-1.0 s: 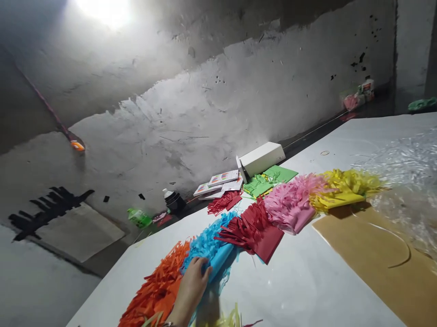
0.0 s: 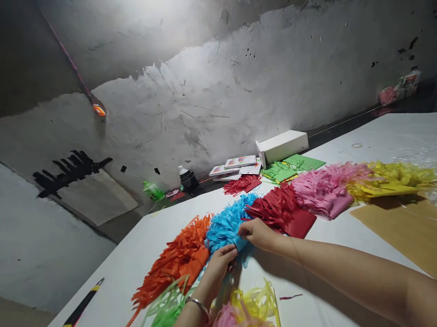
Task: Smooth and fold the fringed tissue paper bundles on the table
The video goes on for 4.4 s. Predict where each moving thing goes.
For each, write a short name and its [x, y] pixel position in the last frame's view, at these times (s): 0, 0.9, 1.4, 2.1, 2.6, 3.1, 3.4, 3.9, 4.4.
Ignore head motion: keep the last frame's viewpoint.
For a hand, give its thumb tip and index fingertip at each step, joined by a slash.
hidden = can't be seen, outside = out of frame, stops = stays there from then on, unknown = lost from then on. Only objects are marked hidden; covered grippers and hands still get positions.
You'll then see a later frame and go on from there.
left hand: [237, 247]/[237, 252] [234, 236]/[234, 246] [233, 236]/[234, 243] [234, 236]/[233, 248] [235, 237]/[236, 244] [235, 238]/[234, 247] [232, 236]/[232, 245] [238, 238]/[235, 248] [237, 238]/[235, 248]
right hand: [234, 238]/[237, 237] [248, 235]/[238, 230] [241, 239]/[236, 235] [234, 234]/[239, 232] stops

